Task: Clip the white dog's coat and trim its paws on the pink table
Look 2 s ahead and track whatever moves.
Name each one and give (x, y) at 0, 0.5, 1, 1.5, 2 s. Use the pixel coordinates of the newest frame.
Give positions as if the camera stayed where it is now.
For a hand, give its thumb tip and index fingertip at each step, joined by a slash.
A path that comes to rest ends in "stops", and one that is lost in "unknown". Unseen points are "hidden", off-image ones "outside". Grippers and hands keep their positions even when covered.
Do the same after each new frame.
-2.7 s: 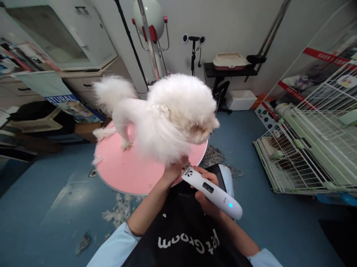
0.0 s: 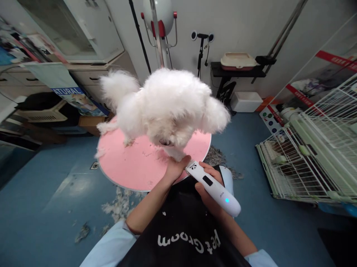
white electric pet clipper: (213, 188) (208, 197) (205, 206) (191, 200) (190, 201)
right hand: (197, 184)/(205, 173) (192, 190)/(202, 179) (189, 193)/(196, 183) (182, 190)/(189, 183) (184, 190)/(189, 187)

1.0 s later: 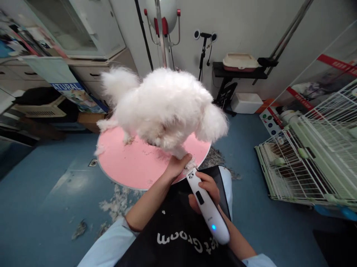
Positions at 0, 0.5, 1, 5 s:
white electric pet clipper: (206, 206) (192, 200) (191, 201) hidden
fluffy white dog: (160, 110) (159, 111) hidden (127, 132)
right hand: (190, 192)/(197, 183) (182, 190)/(190, 183) (185, 190)/(190, 186) unknown

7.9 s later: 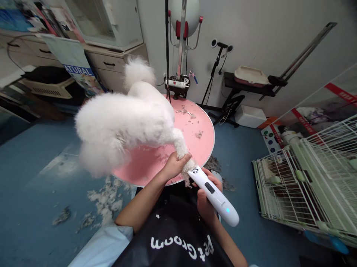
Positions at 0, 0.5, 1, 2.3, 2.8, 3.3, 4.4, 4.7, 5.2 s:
white electric pet clipper: (214, 195) hidden hidden (217, 176) (216, 176) (223, 198) (207, 214) (209, 219) (205, 206)
fluffy white dog: (131, 122) (130, 123) (130, 121) (131, 121) (132, 122) (132, 122) (125, 121) (117, 119) (113, 118)
left hand: (191, 155)/(189, 160) (190, 155)/(189, 161) (190, 155)/(188, 161) (190, 157)/(186, 164) (190, 157)/(184, 164) (192, 155)/(188, 166) (198, 152)/(199, 159) (196, 151)/(199, 158) (198, 153)/(201, 161)

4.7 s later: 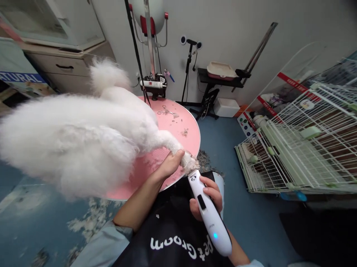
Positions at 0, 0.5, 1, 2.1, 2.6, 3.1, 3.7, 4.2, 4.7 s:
white electric pet clipper: (209, 211) (203, 201) hidden (209, 202) (200, 204) (192, 206) (190, 205) (189, 204) (201, 204)
fluffy white dog: (89, 133) (84, 133) (84, 134) (81, 136) (82, 134) (79, 133) (80, 134) (83, 135) (82, 132)

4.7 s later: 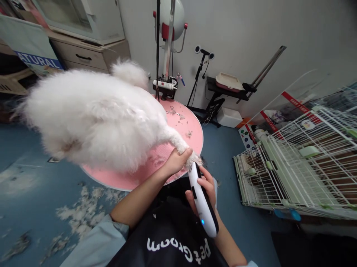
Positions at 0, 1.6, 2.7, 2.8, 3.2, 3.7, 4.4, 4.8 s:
white electric pet clipper: (202, 200) (181, 190) (215, 187) (219, 192) (211, 186) (208, 193) (216, 197) (222, 186)
fluffy white dog: (104, 116) (92, 113) (95, 112) (96, 112) stops
left hand: (194, 149)/(191, 155) (188, 150)/(186, 157) (191, 157)/(187, 159) stops
right hand: (190, 193)/(198, 183) (182, 182)/(178, 177) (209, 190)/(214, 176) (211, 191)/(216, 178) (202, 184)/(208, 174) (194, 187)/(206, 181) (201, 190)/(210, 182) (215, 182)/(215, 175)

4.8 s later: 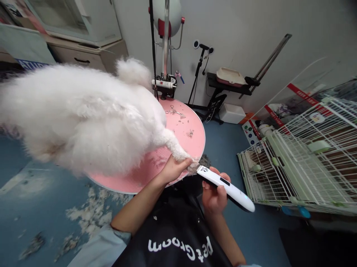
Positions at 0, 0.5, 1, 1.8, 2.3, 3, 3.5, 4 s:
white electric pet clipper: (226, 188) (222, 186) (216, 187) (213, 187) (221, 181) (220, 181) (217, 183) (214, 206)
left hand: (193, 159)/(190, 159) (194, 159)/(190, 161) (193, 158)/(190, 160) (193, 157)/(192, 157) (191, 161)/(188, 161) (189, 160)/(187, 162) (189, 161)/(189, 161) (189, 165)/(186, 166)
right hand: (218, 184)/(218, 176) (217, 183)/(216, 176) (207, 181)/(212, 172) (208, 186)/(210, 173) (215, 178)/(214, 170) (214, 178)/(214, 171) (211, 180)/(212, 171) (197, 197)/(208, 190)

